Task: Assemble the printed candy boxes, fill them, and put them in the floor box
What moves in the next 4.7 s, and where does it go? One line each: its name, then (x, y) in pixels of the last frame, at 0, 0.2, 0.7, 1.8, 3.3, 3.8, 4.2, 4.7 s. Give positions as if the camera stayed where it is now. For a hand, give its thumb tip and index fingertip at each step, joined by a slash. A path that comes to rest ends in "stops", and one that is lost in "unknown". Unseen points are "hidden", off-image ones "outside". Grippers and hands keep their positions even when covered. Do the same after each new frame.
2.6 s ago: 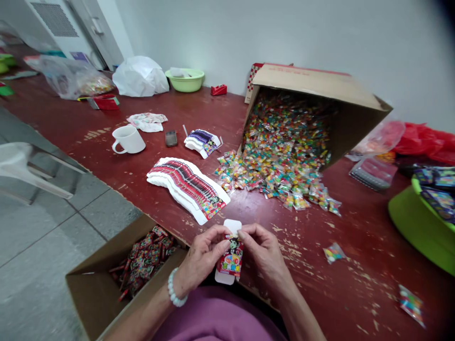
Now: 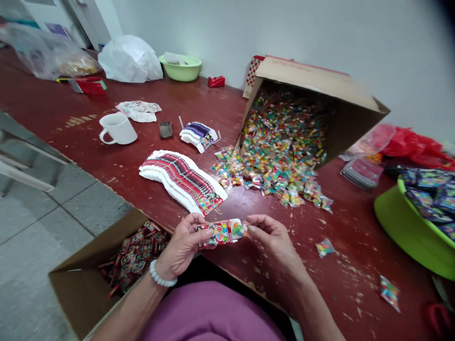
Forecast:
red printed candy box: (220, 233) (223, 239) (235, 256) (224, 255) hidden hidden hidden hidden
red printed candy box: (209, 203) (209, 203) (209, 203) (209, 203) (209, 203) (205, 203) (215, 254) (218, 246)
left hand: (215, 232)/(205, 225) (222, 242)/(215, 226) (237, 270)/(243, 247) (226, 226)/(236, 231) (140, 236)/(142, 232) (178, 221)/(177, 210) (219, 265)/(236, 259) (235, 253)/(234, 256)
right hand: (249, 226)/(249, 220) (249, 231)/(249, 227) (247, 233)/(247, 221) (239, 240)/(236, 244) (213, 203)/(223, 189) (222, 197)/(226, 199) (232, 226)/(232, 227) (227, 240)/(222, 239)

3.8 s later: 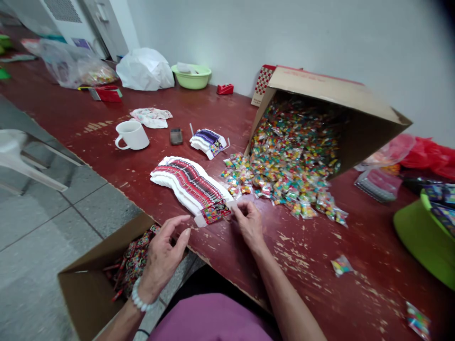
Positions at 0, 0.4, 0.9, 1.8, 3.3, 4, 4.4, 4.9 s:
red printed candy box: (215, 212) (230, 270) (232, 262) (237, 271) (235, 274) (219, 253) (224, 257) (237, 250)
clear packet of colorful candy: hidden hidden hidden hidden hidden hidden (263, 217) (265, 234)
left hand: (190, 230)/(188, 219) (235, 283)/(251, 276) (249, 269)/(247, 271) (237, 249)/(238, 254) (235, 241)/(248, 242) (227, 243)/(227, 238) (230, 252)/(227, 240) (236, 250)/(230, 238)
right hand: (233, 207)/(237, 208) (246, 240)/(245, 240) (242, 255)/(235, 252) (245, 249)/(248, 243) (245, 254)/(245, 263) (236, 194)/(226, 187) (262, 210)/(259, 207) (277, 226)/(275, 223)

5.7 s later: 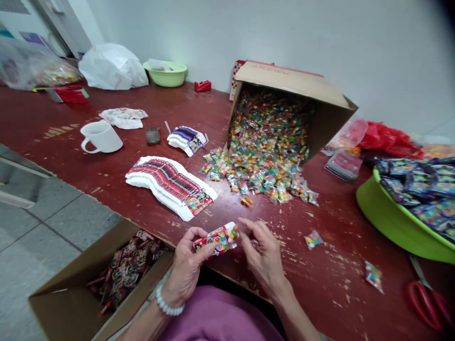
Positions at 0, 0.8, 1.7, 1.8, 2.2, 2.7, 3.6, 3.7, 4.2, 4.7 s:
red printed candy box: (217, 240) (218, 233) (184, 282) (180, 290) (194, 292) (218, 304) (222, 275) (222, 276) (221, 279) (217, 279)
clear packet of colorful candy: (234, 234) hidden hidden hidden (237, 299) (233, 285) hidden hidden hidden hidden
left hand: (216, 245)/(205, 238) (219, 234)/(215, 220) (184, 291)/(193, 268) (180, 310)/(192, 277) (207, 314)/(212, 290) outside/(237, 293) (226, 248)/(233, 252) (225, 245)/(235, 252) (222, 243)/(238, 249) (225, 247)/(238, 247)
right hand: (244, 235)/(238, 225) (245, 252)/(241, 246) (231, 288)/(221, 266) (232, 288)/(220, 271) (245, 303)/(236, 297) (238, 279)/(230, 273) (232, 260)/(233, 245) (236, 259)/(234, 257) (231, 261)/(228, 260) (228, 274)/(221, 266)

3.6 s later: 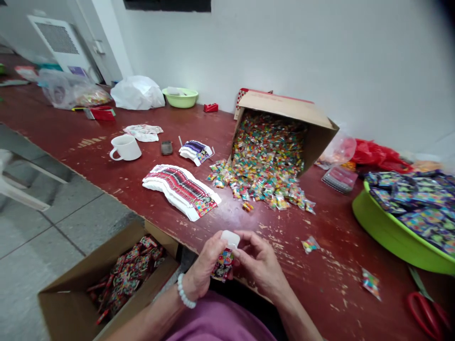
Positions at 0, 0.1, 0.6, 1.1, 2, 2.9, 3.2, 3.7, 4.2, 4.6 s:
red printed candy box: (205, 207) (205, 207) (205, 207) (205, 207) (205, 207) (214, 254) (213, 250) (224, 243) (226, 261) (221, 258)
left hand: (228, 238)/(234, 243) (227, 235)/(236, 244) (225, 234)/(238, 241) (228, 239)/(239, 242) (149, 241)/(147, 232) (219, 263)/(234, 260) (229, 256)/(232, 259) (225, 244)/(217, 222) (229, 245)/(225, 245) (226, 236)/(234, 242)
right hand: (233, 248)/(234, 238) (236, 248)/(235, 248) (232, 249)/(229, 250) (229, 259)/(223, 253) (217, 208)/(220, 198) (228, 226)/(226, 228) (225, 243)/(219, 234) (235, 233)/(237, 223) (232, 237)/(234, 233) (233, 236)/(236, 236)

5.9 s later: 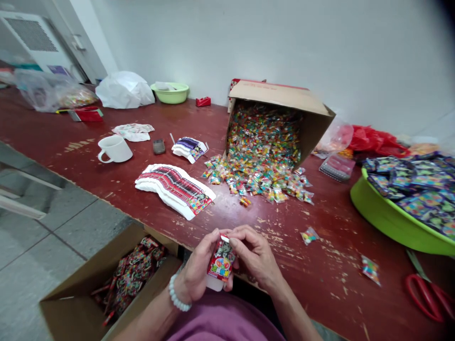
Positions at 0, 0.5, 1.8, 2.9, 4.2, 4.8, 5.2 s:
red printed candy box: (221, 260) (220, 258) (212, 247) (221, 250) (217, 257) (216, 256) (208, 259)
clear packet of orange and mixed candy: (245, 201) (245, 201) (244, 200) (237, 248) hidden hidden hidden
left hand: (221, 231)/(237, 231) (219, 232)/(237, 238) (219, 233)/(222, 227) (222, 252)/(220, 238) (220, 232)/(227, 228) (212, 225)/(231, 228) (212, 231)/(219, 228)
right hand: (231, 242)/(228, 245) (228, 239)/(226, 242) (244, 202)/(243, 200) (244, 248)/(236, 249) (231, 245)/(228, 246) (223, 237)/(226, 243) (205, 278)/(209, 234)

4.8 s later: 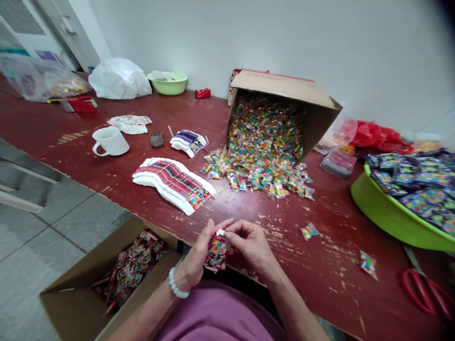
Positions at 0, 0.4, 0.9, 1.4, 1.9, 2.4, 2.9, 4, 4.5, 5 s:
red printed candy box: (216, 252) (208, 254) (156, 252) hidden hidden hidden hidden hidden hidden hidden
red printed candy box: (200, 198) (200, 198) (200, 198) (199, 199) (197, 257) (204, 252) (219, 244) (213, 260) stops
left hand: (212, 221)/(231, 224) (212, 227)/(219, 223) (156, 228)/(165, 225) (111, 241)/(112, 238) (195, 267)/(217, 260) (218, 257)/(224, 260) (219, 243)/(210, 218) (213, 229)/(226, 230) (212, 225)/(228, 227) (218, 228)/(231, 236)
right hand: (224, 233)/(227, 239) (205, 274)/(209, 230) (164, 265)/(172, 215) (201, 198)/(212, 192) (209, 226)/(209, 228) (214, 244)/(207, 237) (227, 230)/(232, 217) (226, 240)/(224, 244) (220, 237)/(222, 243) (224, 242)/(219, 245)

